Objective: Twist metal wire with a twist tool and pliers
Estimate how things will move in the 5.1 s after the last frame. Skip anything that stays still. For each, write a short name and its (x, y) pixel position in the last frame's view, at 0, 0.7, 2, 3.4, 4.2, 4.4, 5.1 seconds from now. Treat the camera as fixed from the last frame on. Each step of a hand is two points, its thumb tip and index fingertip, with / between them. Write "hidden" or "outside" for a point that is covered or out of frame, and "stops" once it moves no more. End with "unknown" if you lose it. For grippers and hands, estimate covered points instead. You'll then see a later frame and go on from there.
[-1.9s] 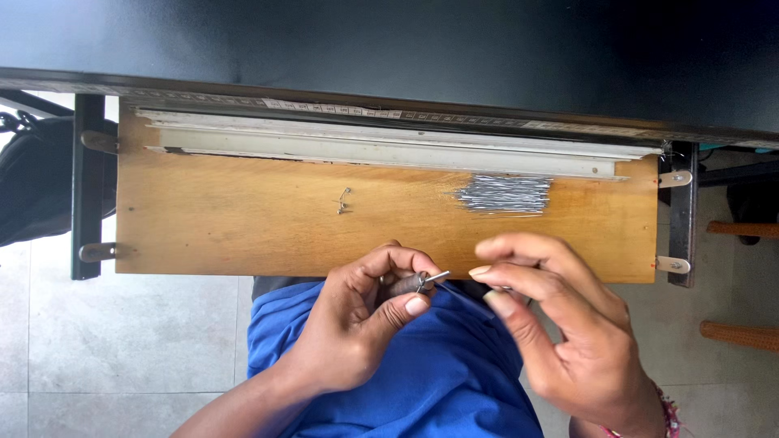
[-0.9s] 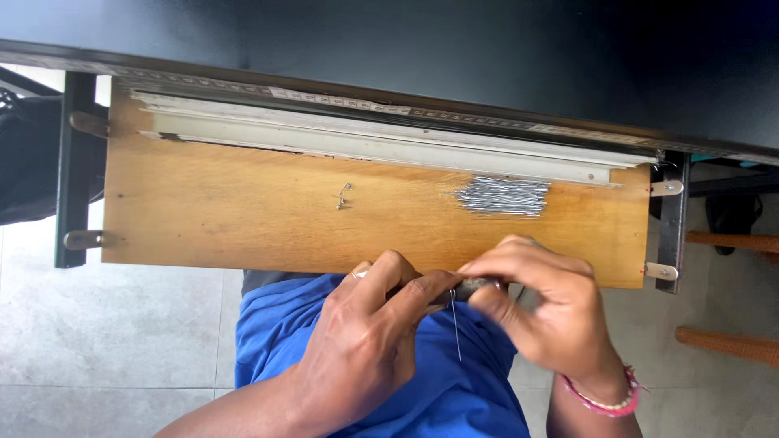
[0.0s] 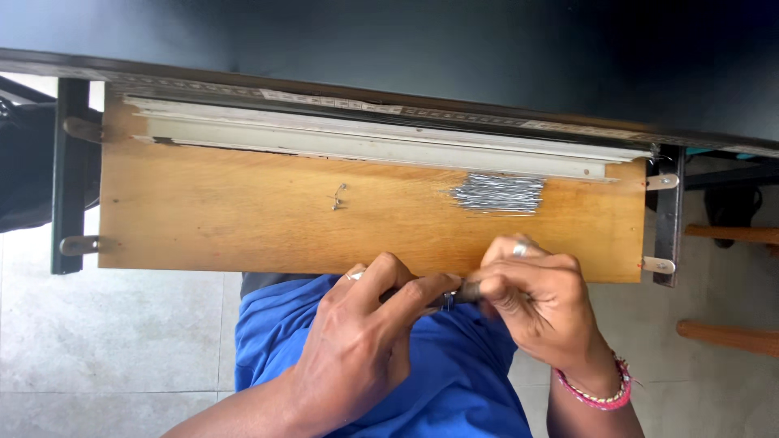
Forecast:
dark-handled twist tool with thin pin: (433, 301) (295, 229) (437, 289) (432, 299) (443, 304) (438, 303) (313, 248)
cylindrical metal twist sleeve: (470, 292) (532, 221) (536, 306) (474, 292) (482, 296) (484, 298) hidden
thin metal wire: (448, 301) (325, 164) stops
thin metal wire: hidden (496, 213) (470, 294) (458, 327) (455, 306) (456, 303) (366, 167)
left hand: (410, 294)/(454, 280) (288, 245)/(287, 234) (435, 297)/(452, 279) (407, 304)/(437, 289) (412, 310)/(463, 286) (406, 313)/(452, 295) (310, 260)/(305, 255)
right hand: (483, 285)/(466, 299) (513, 219)/(511, 208) (499, 299)/(492, 293) (464, 303)/(470, 282) (498, 285)/(517, 317) (471, 306)/(474, 291) (517, 200)/(513, 199)

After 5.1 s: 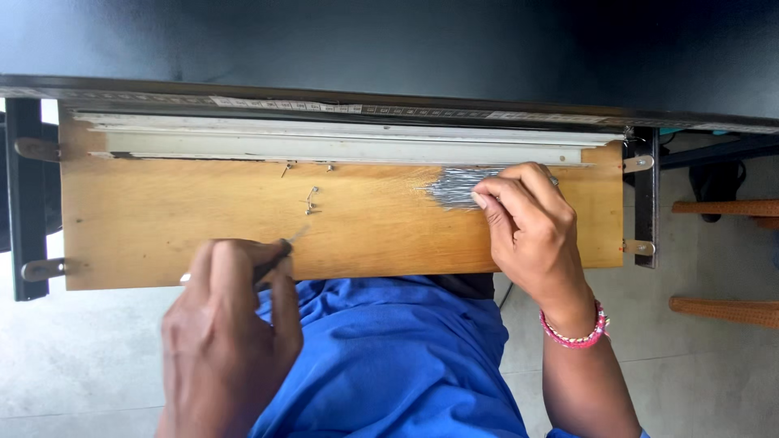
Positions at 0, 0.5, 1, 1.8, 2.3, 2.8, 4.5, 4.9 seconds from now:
dark-handled twist tool with thin pin: (278, 254) (362, 269) (376, 277) (399, 292) (386, 294) (387, 294) (375, 274) (362, 280)
cylindrical metal twist sleeve: hidden hidden (514, 205) (488, 293) (456, 282) (452, 281) (425, 256) (414, 261)
black-handled pliers: hidden hidden hidden hidden hidden hidden (714, 299) (444, 302)
thin metal wire: hidden hidden (471, 205) (435, 295) (433, 317) (426, 311) (417, 308) (410, 309)
left hand: (275, 267)/(269, 263) (380, 278)/(366, 265) (396, 290)/(382, 269) (398, 301)/(416, 280) (404, 308)/(411, 291) (407, 303)/(412, 289) (378, 273)/(396, 247) (372, 272)/(386, 249)
right hand: (484, 190)/(481, 188) (486, 188)/(486, 193) (493, 196)/(490, 198) (461, 300)/(453, 303) (470, 288)/(440, 263) (465, 293)/(462, 278) (744, 296)/(700, 285) (432, 306)/(410, 275)

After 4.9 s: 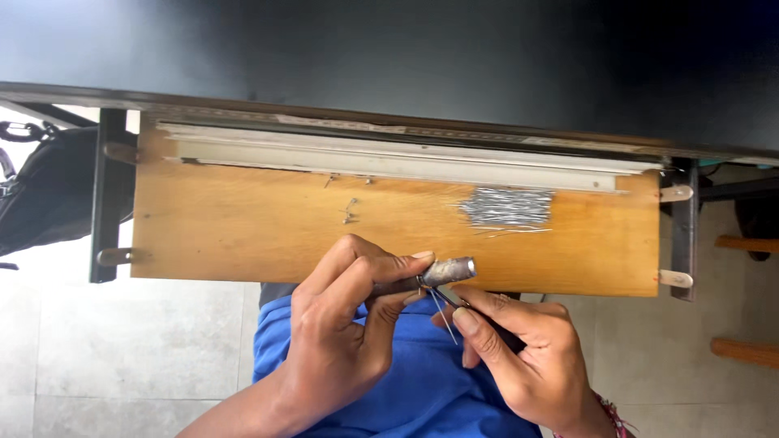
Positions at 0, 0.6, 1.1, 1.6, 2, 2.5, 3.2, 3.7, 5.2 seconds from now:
dark-handled twist tool with thin pin: (399, 286) (391, 270) (402, 265) (400, 264) (402, 268) (402, 260) (419, 262) (427, 285) (405, 277)
cylindrical metal twist sleeve: (449, 271) (442, 252) (435, 239) (439, 241) (444, 247) (446, 239) (460, 246) (465, 279) (487, 264)
black-handled pliers: (475, 314) (442, 339) (456, 287) (449, 309) (631, 13) (669, 40) stops
thin metal wire: (443, 316) (439, 293) (423, 266) (434, 289) (437, 302) (435, 290) (444, 266) (446, 295) hidden
left hand: (408, 279)/(424, 258) (413, 269)/(417, 246) (384, 264)/(407, 235) (383, 264)/(408, 234) (403, 269)/(414, 239) (408, 257)/(417, 231) (426, 265)/(436, 235) (400, 290)/(442, 262) (398, 278)/(406, 282)
right hand: (462, 317)/(441, 286) (466, 323)/(420, 334) (446, 286)/(448, 262) (459, 305)/(424, 305) (612, 17)/outside (435, 291)/(446, 271) (459, 278)/(454, 266) (478, 266)/(484, 291) (477, 276)/(489, 270)

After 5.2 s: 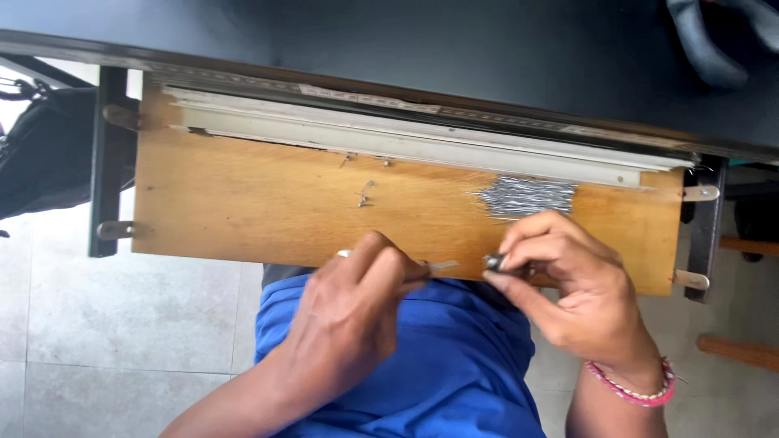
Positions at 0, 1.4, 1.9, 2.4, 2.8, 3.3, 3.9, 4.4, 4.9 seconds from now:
dark-handled twist tool with thin pin: (417, 273) (445, 278) (446, 290) (434, 288) (443, 282) (445, 290) (443, 297) (440, 290) (326, 236)
cylindrical metal twist sleeve: (503, 263) (567, 275) (536, 281) (504, 287) (484, 276) (481, 286) (490, 290) (487, 290) hidden
thin metal wire: hidden hidden (488, 294) (470, 315) (468, 309) (464, 265) (465, 309) (458, 290) (330, 163)
left hand: (409, 273)/(418, 278) (460, 294)/(455, 266) (453, 306)/(463, 281) (454, 298)/(461, 285) (428, 281)/(460, 261) (432, 287)/(445, 282) (413, 302)/(460, 277) (417, 294)/(435, 300) (332, 244)/(317, 244)
right hand: (491, 274)/(505, 269) (523, 266)/(521, 263) (502, 304)/(516, 310) (503, 310)/(516, 293) (486, 281)/(496, 266) (496, 274)/(494, 288) (483, 302)/(492, 287) (477, 303)/(477, 277) (542, 208)/(535, 205)

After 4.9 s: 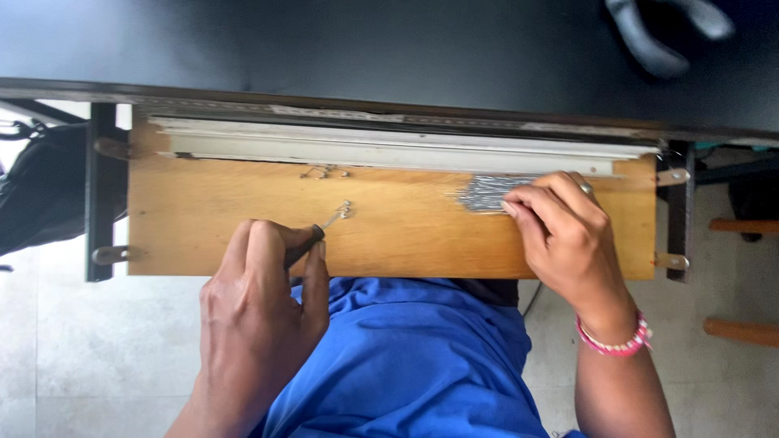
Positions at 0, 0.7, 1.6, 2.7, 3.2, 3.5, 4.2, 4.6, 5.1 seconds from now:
dark-handled twist tool with thin pin: (307, 242) (422, 274) (413, 289) (405, 253) (409, 254) (407, 253) (401, 264) (406, 275) (427, 285)
cylindrical metal twist sleeve: hidden hidden (504, 284) (436, 227) (437, 226) (434, 222) (443, 242) (460, 268) (462, 275)
black-handled pliers: (661, 29) (661, 29) (661, 29) (618, 59) (472, 275) (462, 273) outside (642, 18) (642, 18)
thin metal wire: hidden hidden (466, 310) (448, 283) (429, 260) (421, 247) (441, 304) (422, 233) (441, 301)
left hand: (314, 250)/(299, 251) (439, 289)/(432, 260) (433, 300)/(441, 284) (395, 247)/(407, 224) (388, 255)/(411, 226) (374, 256)/(408, 220) (399, 262)/(414, 235) (398, 271)/(408, 260) (395, 284)/(443, 262)
right hand: (515, 201)/(509, 199) (510, 266)/(490, 263) (505, 291)/(485, 272) (613, 82)/(647, 22) (462, 274)/(465, 249) (449, 272)/(457, 247) outside (448, 287)/(443, 256) (476, 270)/(450, 274)

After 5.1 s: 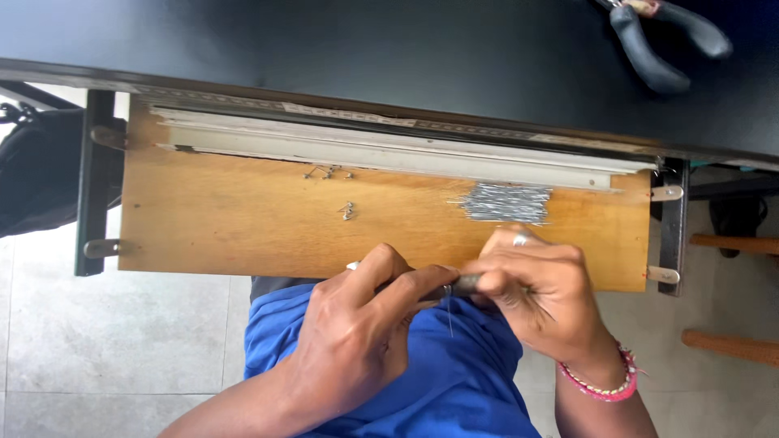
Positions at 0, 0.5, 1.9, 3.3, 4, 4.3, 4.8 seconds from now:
dark-handled twist tool with thin pin: (432, 293) (433, 298) (378, 262) (418, 297) (432, 291) (433, 294) (437, 308)
cylindrical metal twist sleeve: (469, 285) (481, 290) hidden (489, 294) (476, 285) (476, 287) (474, 302)
thin metal wire: (449, 310) (455, 298) (360, 184) stops
thin metal wire: hidden hidden hidden (460, 328) (460, 327) (451, 321) (452, 310)
left hand: (399, 291)/(449, 270) (398, 305)/(441, 285) (398, 268)/(389, 256) (442, 308)/(448, 296) (399, 297)/(444, 276) (399, 302)/(449, 278) (395, 317)/(456, 290)
right hand: (485, 281)/(455, 282) (475, 300)/(476, 285) (530, 203)/(526, 197) (482, 315)/(504, 293) (463, 294)/(473, 281) (463, 304)/(476, 282) (485, 295)/(500, 327)

